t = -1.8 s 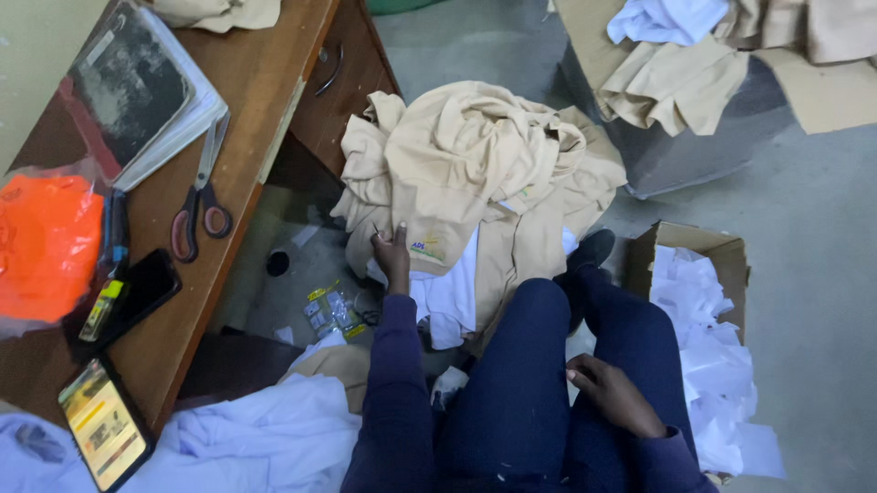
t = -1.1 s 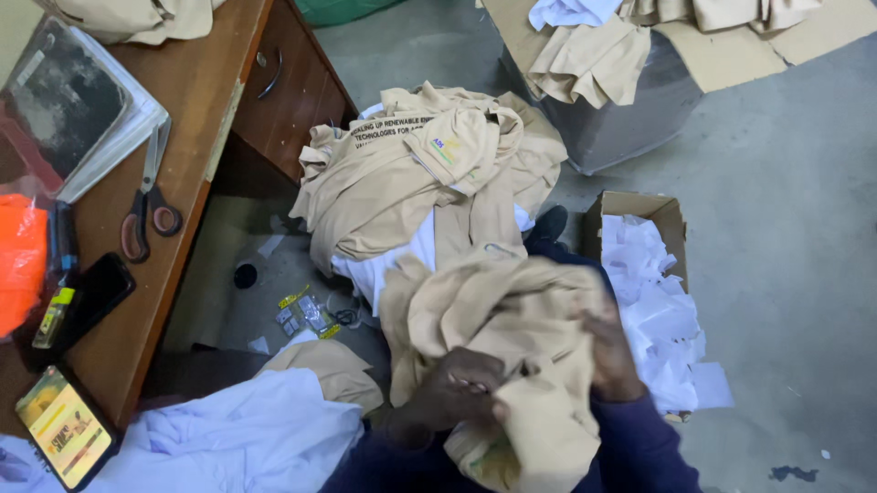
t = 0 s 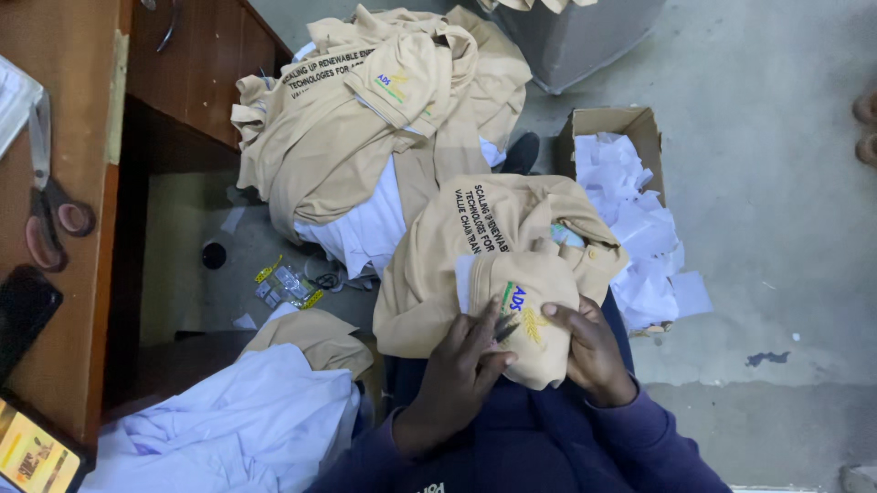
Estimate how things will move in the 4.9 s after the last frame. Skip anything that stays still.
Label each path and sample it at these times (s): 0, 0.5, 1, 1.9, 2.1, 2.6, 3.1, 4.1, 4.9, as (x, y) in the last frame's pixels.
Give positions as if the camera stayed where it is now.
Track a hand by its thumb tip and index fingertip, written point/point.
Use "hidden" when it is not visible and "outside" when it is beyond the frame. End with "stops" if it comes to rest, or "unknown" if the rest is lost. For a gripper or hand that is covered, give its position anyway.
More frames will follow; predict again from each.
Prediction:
small metal thread snips: (502, 331) (515, 355) (522, 349) (512, 348) (511, 348) (510, 348) (499, 340) stops
left hand: (508, 350)/(497, 299) (514, 368)/(512, 333) (519, 363)/(521, 334) (508, 362)/(505, 332) (507, 360)/(505, 329) (502, 359)/(503, 334) (495, 353)/(491, 326) (496, 354)/(488, 326) (491, 349)/(491, 335)
right hand: (543, 310)/(528, 291) (550, 302)/(538, 289) (546, 302)/(535, 292) (552, 309)/(542, 295) (550, 312)/(541, 299) (548, 315)/(534, 297) (543, 328)/(527, 310) (539, 336)/(526, 321) (543, 337)/(523, 322)

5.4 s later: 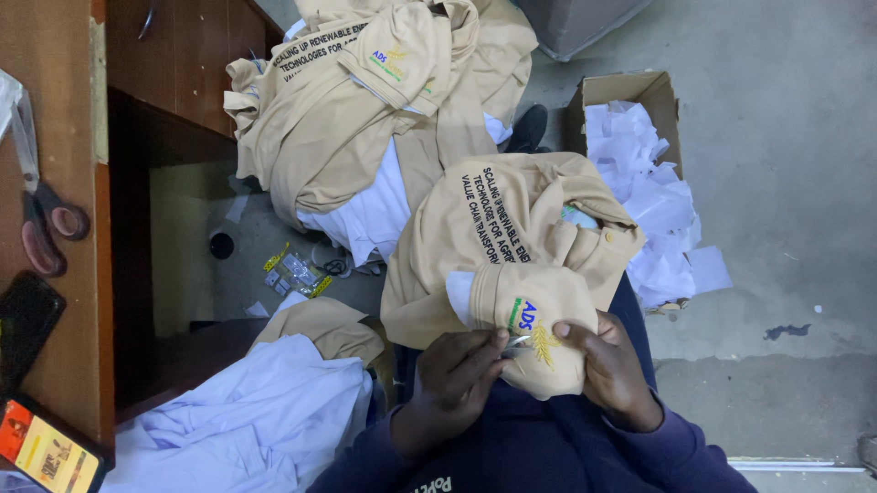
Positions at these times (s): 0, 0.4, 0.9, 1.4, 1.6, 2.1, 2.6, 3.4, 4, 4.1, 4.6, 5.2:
left hand: (507, 359)/(505, 337) (508, 357)/(510, 335) (503, 355)/(501, 335) (501, 354)/(504, 333) (506, 364)/(507, 340) (508, 363)/(507, 340) (510, 362)/(510, 337) (508, 363)/(509, 342) (513, 365)/(514, 345) (511, 365)/(510, 343) (512, 363)/(515, 346) (516, 371)/(517, 351)

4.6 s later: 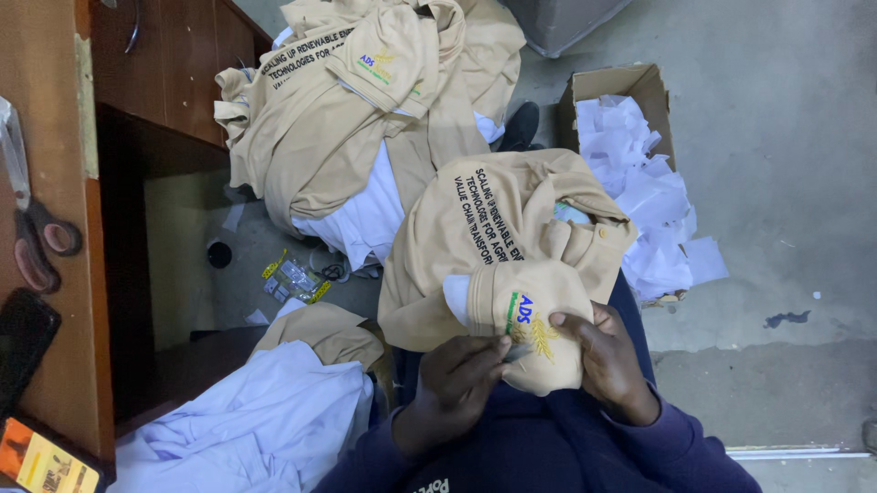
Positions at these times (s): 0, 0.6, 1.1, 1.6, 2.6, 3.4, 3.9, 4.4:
small metal thread snips: (513, 352) (515, 355) (515, 350) (516, 353) (499, 300) (499, 338) stops
left hand: (506, 362)/(508, 344) (510, 369)/(509, 350) (509, 364)/(509, 343) (510, 364)/(509, 346) (507, 315)/(501, 287) (496, 348)/(504, 320) (505, 354)/(503, 327) (501, 354)/(502, 329)
right hand: (553, 321)/(535, 314) (553, 319)/(538, 314) (553, 317)/(538, 310) (553, 320)/(536, 312) (531, 315)/(518, 290) (555, 340)/(545, 319) (548, 347)/(536, 323) (548, 349)/(536, 325)

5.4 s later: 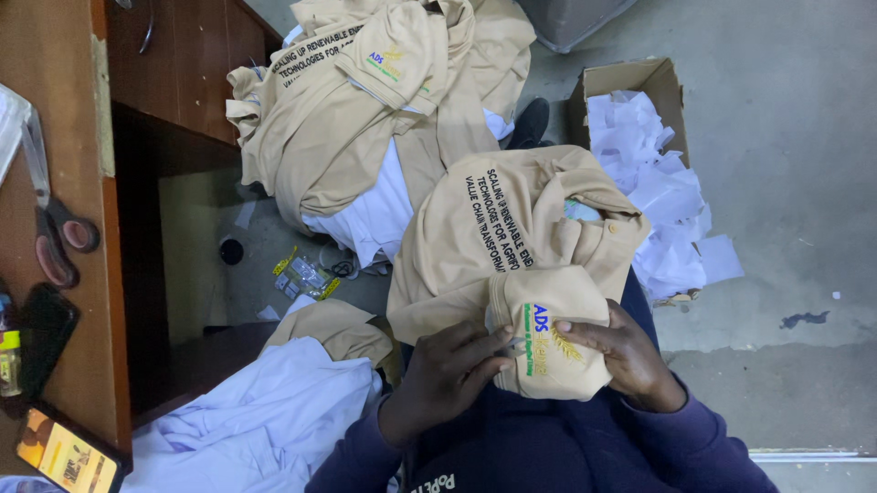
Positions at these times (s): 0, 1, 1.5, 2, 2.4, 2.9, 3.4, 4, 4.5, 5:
small metal thread snips: (504, 349) (507, 349) (493, 343) (479, 338) (506, 338) (516, 332) (513, 345) (514, 348) (510, 341) hidden
left hand: (506, 361)/(509, 331) (507, 357)/(505, 337) (524, 424)/(520, 372) (498, 343)/(482, 292) (512, 343)/(507, 313) (513, 343)/(514, 313) (519, 358)/(508, 312) (496, 343)/(519, 328) (508, 348)/(505, 300) (459, 306)/(454, 266)
right hand: (558, 331)/(540, 313) (562, 353)/(555, 330) (558, 314)/(533, 325) (558, 308)/(536, 305) (554, 310)/(533, 298) (557, 307)/(535, 297) (558, 309)/(537, 300) (544, 317)/(530, 312) (560, 302)/(534, 293) (571, 294)/(543, 335)

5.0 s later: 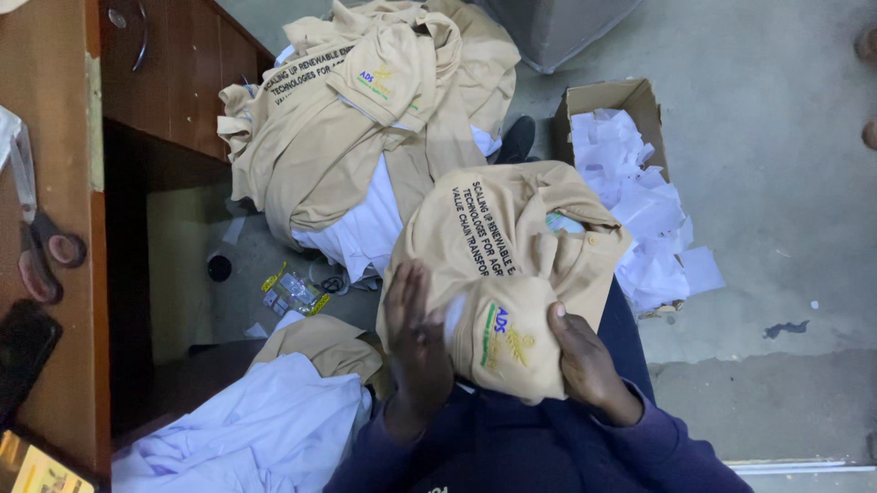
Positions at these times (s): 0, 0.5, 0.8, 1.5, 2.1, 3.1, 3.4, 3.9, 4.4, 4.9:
beige embroidered polo shirt: (504, 268) (499, 262) (487, 289) (495, 289) (482, 290) (467, 294) (467, 295) (482, 290) (480, 286) (474, 250)
small metal thread snips: hidden hidden hidden (327, 329) (471, 319) (472, 299) (531, 320) (446, 299) hidden hidden
left hand: (446, 314)/(440, 275) (496, 373)/(514, 359) (479, 328)/(495, 319) (340, 312)/(347, 319) (474, 317)/(484, 302) (520, 299)/(518, 300) (533, 330)/(526, 280) (471, 304)/(468, 273) (409, 340)/(407, 335) (470, 276)/(452, 227)
right hand: (556, 300)/(530, 341) (529, 304)/(508, 320) (484, 388)/(474, 355) (631, 312)/(627, 306) (596, 228)/(614, 215) (573, 266)/(556, 279) (561, 285)/(587, 304) (645, 220)/(634, 226) (505, 388)/(484, 331) (535, 219)/(514, 232)

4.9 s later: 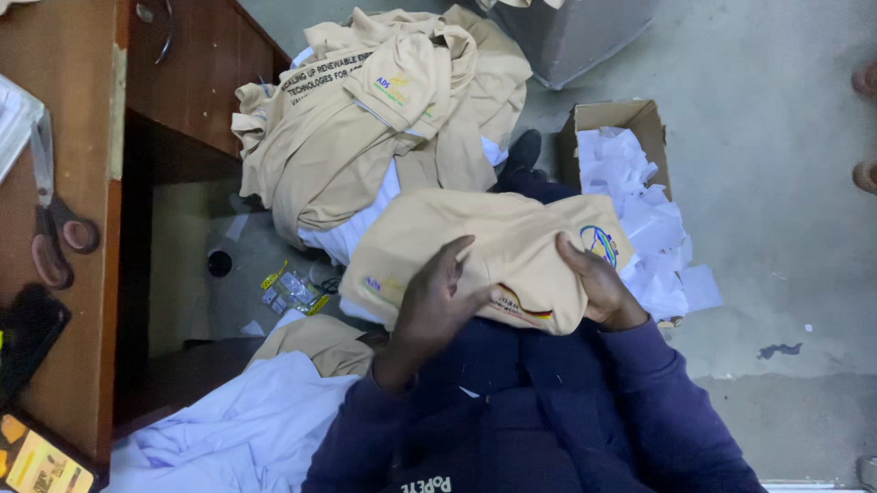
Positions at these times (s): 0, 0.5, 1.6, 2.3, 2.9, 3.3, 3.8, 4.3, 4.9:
beige embroidered polo shirt: (491, 257) (503, 258) (543, 292) (540, 288) stops
small metal thread snips: hidden hidden hidden (520, 345) (515, 338) (508, 335) stops
left hand: (488, 281)/(473, 233) (494, 248)/(485, 243) (455, 348)/(447, 297) (523, 354)/(516, 326) (513, 350)/(506, 328) stops
right hand: (552, 232)/(528, 243) (492, 371)/(484, 323) (601, 336)/(613, 285) (561, 334)/(550, 291) (552, 336)/(544, 295) (550, 341)/(533, 300) (553, 355)/(532, 310) (559, 362)/(534, 318) (559, 365)/(524, 313)

